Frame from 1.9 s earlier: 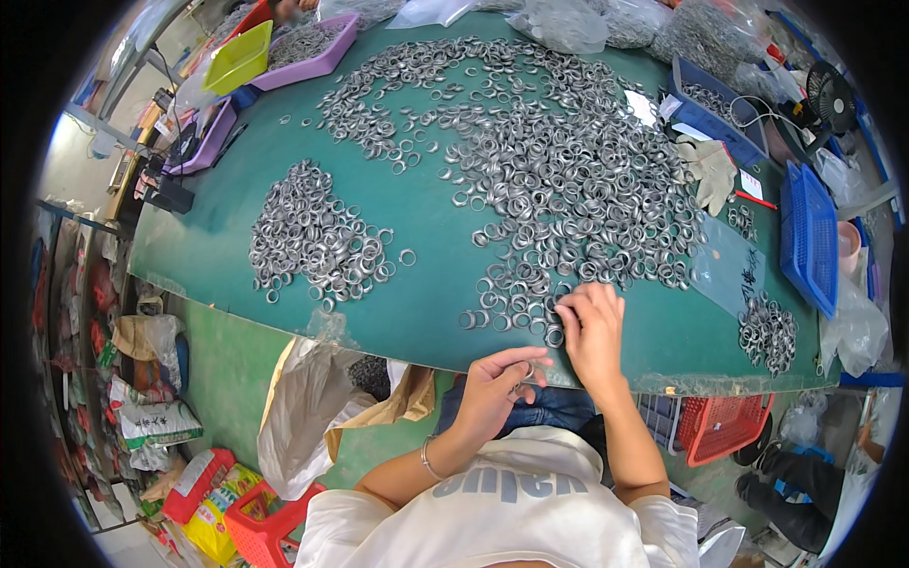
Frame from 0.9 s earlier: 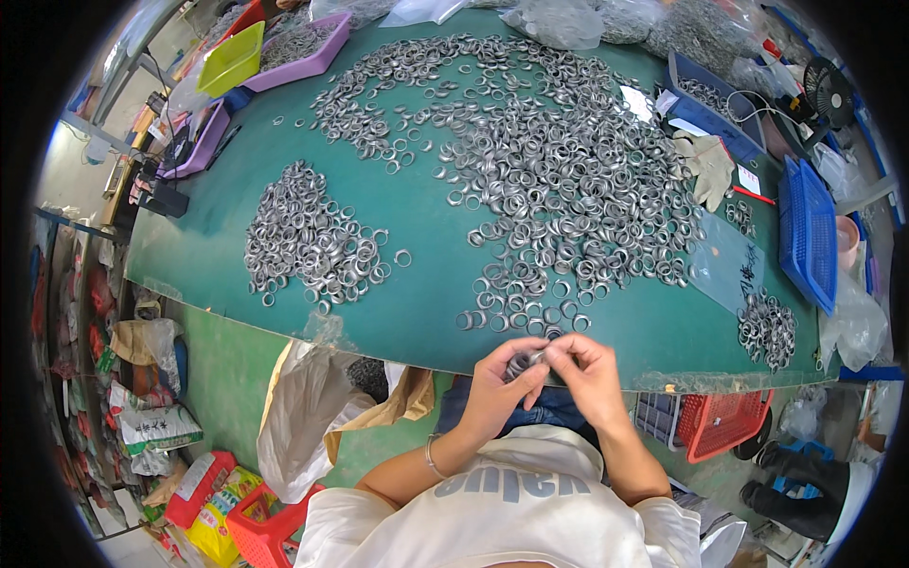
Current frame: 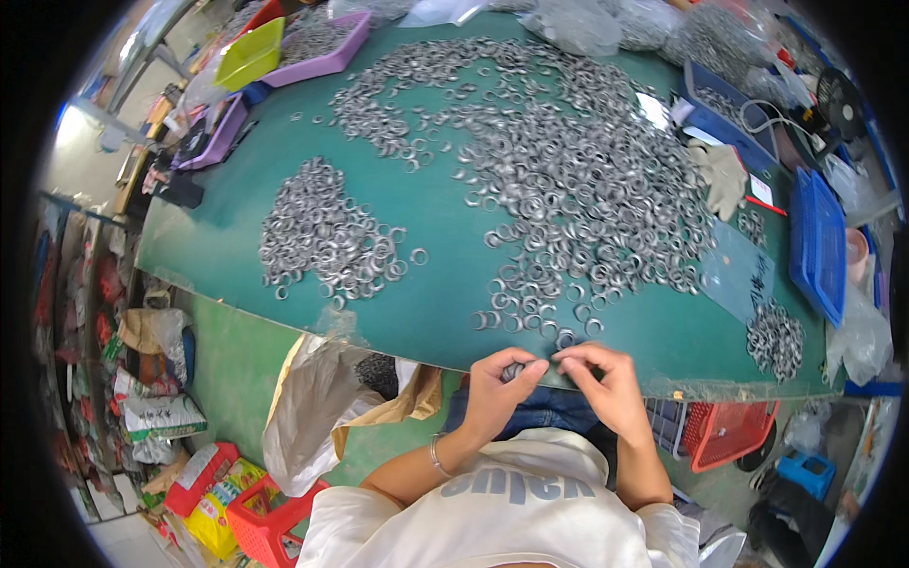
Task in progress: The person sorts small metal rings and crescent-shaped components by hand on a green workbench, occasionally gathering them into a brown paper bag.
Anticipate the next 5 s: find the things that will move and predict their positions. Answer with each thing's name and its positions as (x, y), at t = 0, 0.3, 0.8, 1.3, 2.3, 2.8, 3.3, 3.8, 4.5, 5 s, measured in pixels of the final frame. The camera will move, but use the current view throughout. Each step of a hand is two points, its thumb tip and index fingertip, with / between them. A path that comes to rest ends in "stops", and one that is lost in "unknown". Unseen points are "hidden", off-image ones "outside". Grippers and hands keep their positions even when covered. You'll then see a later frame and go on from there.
handful of metal rings: (511, 372) (539, 377) (536, 378) (526, 382) (525, 361) (539, 366) (537, 362) (533, 379) (537, 389) (550, 369)
left hand: (546, 368)/(548, 357) (544, 354)/(555, 337) (547, 358)/(558, 340) (532, 355)/(546, 354) (549, 355)/(557, 345) (550, 363)/(561, 350) (556, 359)/(563, 346) (537, 354)/(556, 345) (551, 363)/(563, 359) (559, 352)/(571, 350)
right hand: (568, 366)/(565, 358) (578, 348)/(579, 334) (582, 338)/(585, 330) (591, 349)/(593, 344) (588, 337)/(590, 326) (598, 318)/(601, 310) (566, 355)/(561, 347) (571, 336)/(576, 318) (607, 338)/(588, 338) (581, 353)/(581, 346)

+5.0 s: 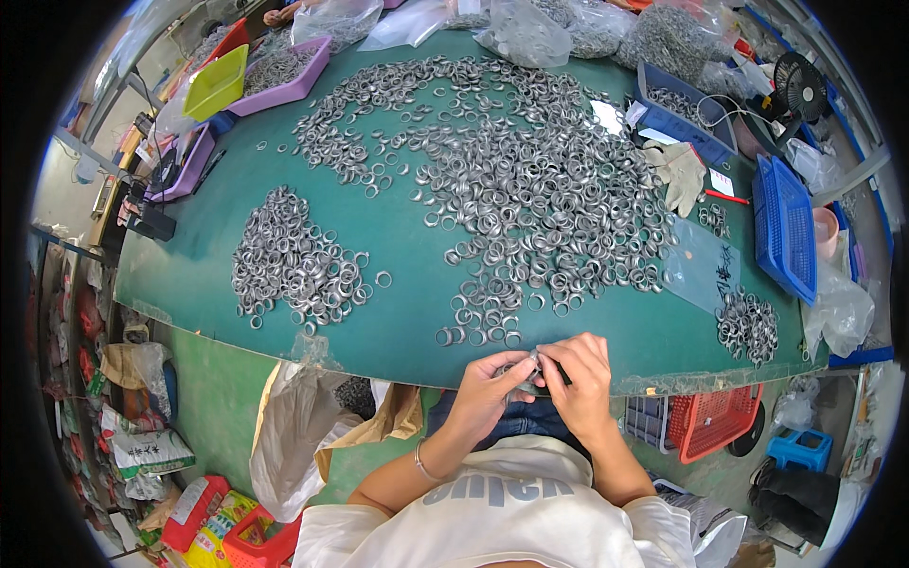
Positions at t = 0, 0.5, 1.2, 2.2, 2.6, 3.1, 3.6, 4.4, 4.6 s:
handful of metal rings: (517, 378) (369, 306) hidden hidden hidden hidden hidden hidden hidden
handful of metal rings: hidden hidden hidden hidden hidden (534, 381) (559, 367) (558, 368) (559, 375)
left hand: (524, 360)/(536, 357) (383, 298)/(378, 286) (375, 291)/(367, 271) (364, 257)/(367, 244) (394, 255)/(384, 230) (541, 369)/(558, 363) (568, 356)/(582, 350) (574, 354)/(584, 351) (565, 351)/(580, 352)
right hand: (545, 359)/(544, 352) (547, 308)/(555, 272) (598, 324)/(605, 305) (575, 318)/(574, 305) (606, 300)/(605, 290) (587, 333)/(586, 329) (580, 359)/(576, 354) (601, 348)/(598, 346) (600, 337)/(607, 327)

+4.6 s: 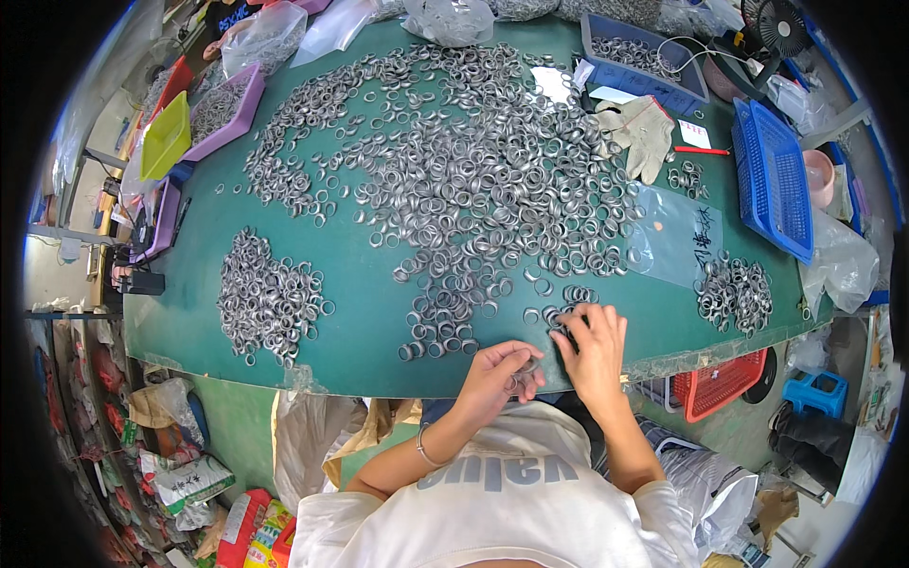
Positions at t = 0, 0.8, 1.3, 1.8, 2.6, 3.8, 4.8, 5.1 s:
handful of metal rings: (523, 375) (513, 373) (520, 371) (532, 347) (532, 351) (534, 365) (535, 364) (528, 354)
left hand: (526, 350)/(542, 349) (523, 350)/(536, 341) (531, 349)/(543, 347) (528, 336)/(544, 325) (528, 335)/(549, 325) (534, 335)/(556, 346) (546, 344)/(555, 335) (551, 351)/(558, 329)
right hand: (563, 331)/(568, 320) (553, 325)/(557, 315) (578, 308)/(581, 304) (555, 351)/(550, 340) (587, 326)/(576, 329) (585, 327)/(584, 315) (596, 311)/(603, 305) (572, 334)/(561, 339)

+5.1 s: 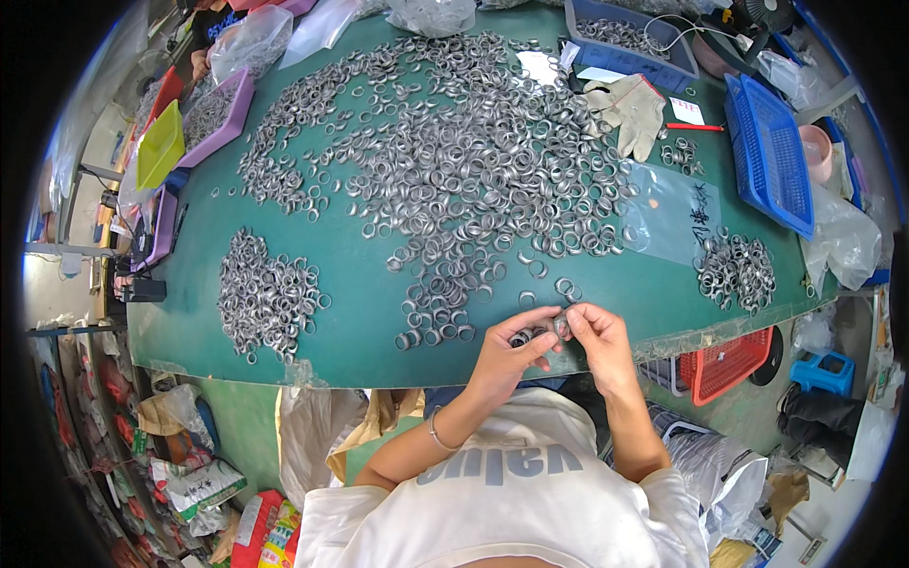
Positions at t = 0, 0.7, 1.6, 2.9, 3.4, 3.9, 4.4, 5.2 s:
handful of metal rings: (525, 338) (527, 341) (527, 350) (324, 320) hidden hidden hidden hidden
left hand: (549, 333)/(555, 311) (539, 328)/(550, 313) (534, 327)/(545, 326) (336, 301)/(337, 292) (296, 300)/(287, 290) (292, 303)/(282, 290) (428, 255)/(419, 219) (414, 189)/(407, 165)
right hand: (568, 316)/(558, 322) (577, 302)/(576, 290) (587, 305)/(590, 291) (564, 323)/(569, 302) (468, 356)/(459, 335) (461, 335)/(452, 318) (537, 292)/(527, 272) (466, 188)/(460, 151)

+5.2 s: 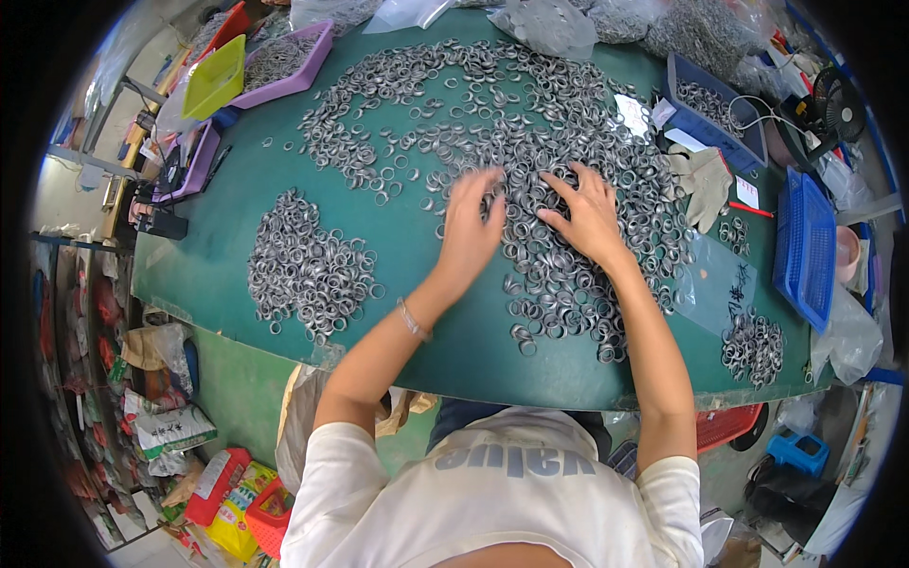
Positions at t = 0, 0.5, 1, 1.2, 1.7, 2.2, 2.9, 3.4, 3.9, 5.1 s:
heap of metal rings: (537, 216) (545, 267) (555, 298) (561, 305) (559, 312) stops
left hand: (499, 202)/(497, 176) (535, 265)/(539, 235) (535, 335)/(548, 313) (535, 344)/(548, 325) (561, 383)/(570, 362) (552, 370)/(565, 354) (562, 367)/(577, 353) (563, 369)/(579, 365) (572, 368)/(580, 351) (573, 364)/(584, 357)
right hand: (544, 214)/(548, 176) (548, 300)/(549, 260) (561, 329)/(566, 318) (575, 333)/(578, 325) (569, 384)/(562, 382) (592, 342)/(597, 337) (613, 323)/(617, 322) (610, 335)/(616, 323) (595, 362)/(589, 359) (637, 348)/(639, 345)

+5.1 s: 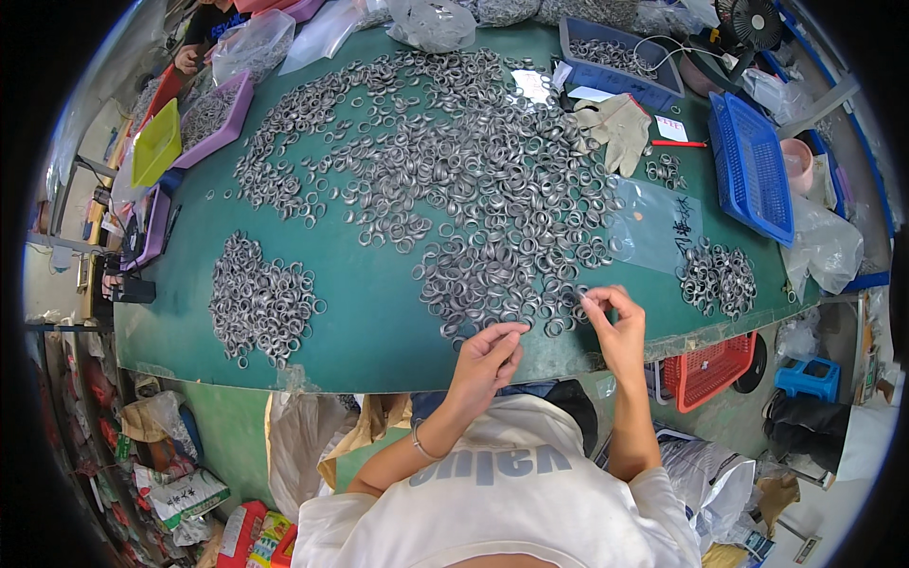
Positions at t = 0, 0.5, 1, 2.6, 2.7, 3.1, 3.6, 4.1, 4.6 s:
handful of metal rings: (501, 359) (508, 366) (510, 366) (519, 374) (520, 373) (509, 361) (502, 367) (523, 376) (513, 377)
left hand: (515, 335)/(527, 327) (520, 349)/(534, 338) (522, 341)/(538, 335) (535, 344)/(550, 339) (536, 343)/(550, 338) (518, 327)/(531, 329) (510, 335)/(524, 329) (525, 343)/(542, 359) (526, 357)/(539, 349)
right hand: (580, 305)/(581, 302) (581, 304)/(582, 294) (579, 299)/(583, 288) (574, 343)/(572, 345) (569, 347)/(565, 350) (553, 330)/(556, 322) (560, 352)/(576, 337) (548, 363)/(550, 356) (563, 321)/(570, 315)

